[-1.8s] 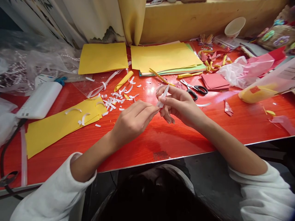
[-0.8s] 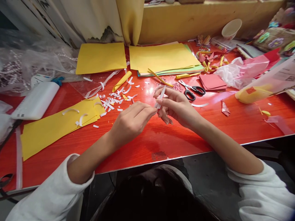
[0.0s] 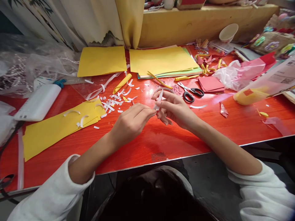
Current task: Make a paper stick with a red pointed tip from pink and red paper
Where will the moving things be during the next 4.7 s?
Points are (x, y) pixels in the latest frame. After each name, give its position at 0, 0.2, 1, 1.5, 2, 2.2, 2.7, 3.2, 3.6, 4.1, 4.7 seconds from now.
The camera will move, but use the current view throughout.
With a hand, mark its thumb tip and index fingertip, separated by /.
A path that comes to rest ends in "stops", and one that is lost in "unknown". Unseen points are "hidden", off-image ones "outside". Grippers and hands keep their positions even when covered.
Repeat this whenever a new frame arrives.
folded red paper tip with tape: (158, 103) (158, 104) (158, 104) (159, 106) (159, 105) (158, 108) (152, 103) (150, 108) (153, 109) (150, 109) (150, 109)
white tape backing strip: (160, 96) (160, 96) (160, 96) (159, 99) (159, 98) (156, 100) (149, 97) (148, 105) (148, 106) (148, 107) (143, 105)
left hand: (152, 116)/(156, 113) (152, 117)/(156, 113) (152, 113)/(155, 113) (155, 114)/(157, 116) (157, 116)/(158, 113) (154, 115)/(157, 114) (151, 108)/(153, 110) (149, 107)/(151, 110) (153, 112)/(152, 110) (147, 110)/(149, 111) (140, 106)/(141, 107)
right hand: (155, 102)/(154, 99) (155, 102)/(153, 99) (155, 102)/(149, 97) (156, 106)/(146, 97) (157, 104)/(146, 99) (155, 101)/(146, 103) (150, 113)/(151, 115) (152, 114)/(151, 119) (151, 114)/(155, 120) (150, 114)/(151, 120) (151, 114)/(152, 120)

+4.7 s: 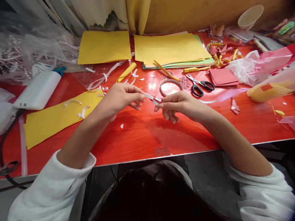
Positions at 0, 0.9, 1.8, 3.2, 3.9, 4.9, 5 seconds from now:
folded red paper tip with tape: (156, 101) (152, 98) (153, 107) (155, 99) (171, 82) (167, 96) (167, 95)
left hand: (146, 98)/(146, 99) (120, 84)/(121, 81) (154, 105)/(150, 107) (153, 95)/(152, 104) (160, 90)/(172, 76) (160, 97)/(168, 91) (160, 99)/(167, 90)
right hand: (157, 106)/(157, 113) (157, 105)/(156, 113) (153, 112)/(156, 117) (156, 100)/(156, 106) (178, 88)/(170, 92) (164, 103)/(164, 107) (165, 102)/(164, 107)

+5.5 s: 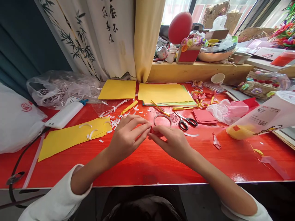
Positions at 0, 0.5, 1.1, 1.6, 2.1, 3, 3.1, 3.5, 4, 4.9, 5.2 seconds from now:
folded red paper tip with tape: (152, 130) (148, 135) (154, 126) (155, 128) (154, 127) (153, 127) (153, 127) (154, 128) (154, 129) stops
right hand: (149, 134)/(150, 137) (153, 130)/(151, 135) (154, 128)/(146, 125) (154, 127)/(147, 128) (154, 127)/(149, 131) (152, 127)/(147, 130) (153, 128)/(147, 131) (153, 128)/(148, 130) (152, 128)/(148, 131) (154, 128)/(150, 130) (154, 128)/(150, 130)

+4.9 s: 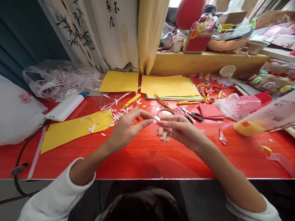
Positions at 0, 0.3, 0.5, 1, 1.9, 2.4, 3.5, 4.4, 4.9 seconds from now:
folded red paper tip with tape: (162, 123) (162, 123) (161, 122) (159, 123) (156, 122) (157, 120) stops
left hand: (153, 121)/(153, 120) (152, 125)/(154, 121) (150, 126)/(154, 122) (150, 124)/(154, 121) (152, 120)/(156, 111) (151, 116)/(150, 117) (150, 121)/(154, 116) (151, 122)/(155, 116) (151, 122)/(155, 118)
right hand: (161, 122)/(156, 124) (160, 122)/(156, 124) (159, 122)/(155, 125) (159, 121)/(151, 123) (157, 125)/(152, 128) (166, 113)/(155, 115) (159, 122)/(155, 121) stops

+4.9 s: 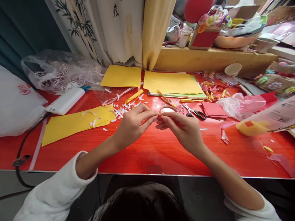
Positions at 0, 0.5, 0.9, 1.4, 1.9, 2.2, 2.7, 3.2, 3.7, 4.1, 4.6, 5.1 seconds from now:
folded red paper tip with tape: (159, 115) (159, 116) (159, 116) (159, 117) (157, 116) (158, 114) (157, 115) (160, 114) (159, 120) (161, 121) (156, 106) (158, 111)
left hand: (155, 118)/(159, 114) (155, 118)/(160, 114) (154, 117)/(160, 113) (153, 118)/(156, 117) (151, 115)/(152, 114) (154, 116)/(153, 114) (145, 111)/(146, 113) (134, 106)/(135, 106) (158, 119)/(157, 124) (157, 120)/(156, 127) (152, 108)/(152, 114) (153, 115)/(156, 114)
right hand: (164, 119)/(159, 118) (164, 119)/(158, 118) (165, 118)/(160, 117) (164, 120)/(159, 119) (165, 116)/(160, 115) (167, 113)/(162, 114) (166, 115)/(161, 116) (172, 111)/(165, 110) (166, 115)/(161, 108) (168, 112)/(150, 107) (163, 117)/(156, 111) (157, 119)/(154, 122)

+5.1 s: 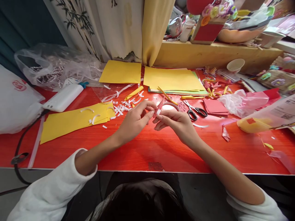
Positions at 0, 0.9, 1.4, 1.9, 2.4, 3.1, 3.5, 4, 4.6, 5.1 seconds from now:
folded red paper tip with tape: (159, 108) (155, 107) (158, 114) (158, 114) (158, 113) (158, 113) (158, 113) (158, 115) (156, 112) (147, 117)
left hand: (154, 112)/(157, 111) (154, 113)/(153, 112) (155, 116)/(156, 113) (155, 116)/(157, 114) (156, 117)/(157, 115) (157, 117)/(159, 116) (156, 118)/(158, 116) (155, 116)/(157, 116) (127, 89)/(128, 99) (141, 102)/(141, 106)
right hand: (158, 116)/(154, 119) (159, 116)/(156, 119) (160, 118)/(157, 120) (163, 120)/(158, 122) (162, 122)/(157, 123) (162, 122)/(158, 123) (162, 122)/(158, 124) (162, 123)/(158, 124) (162, 115)/(160, 119) (154, 121)/(151, 124)

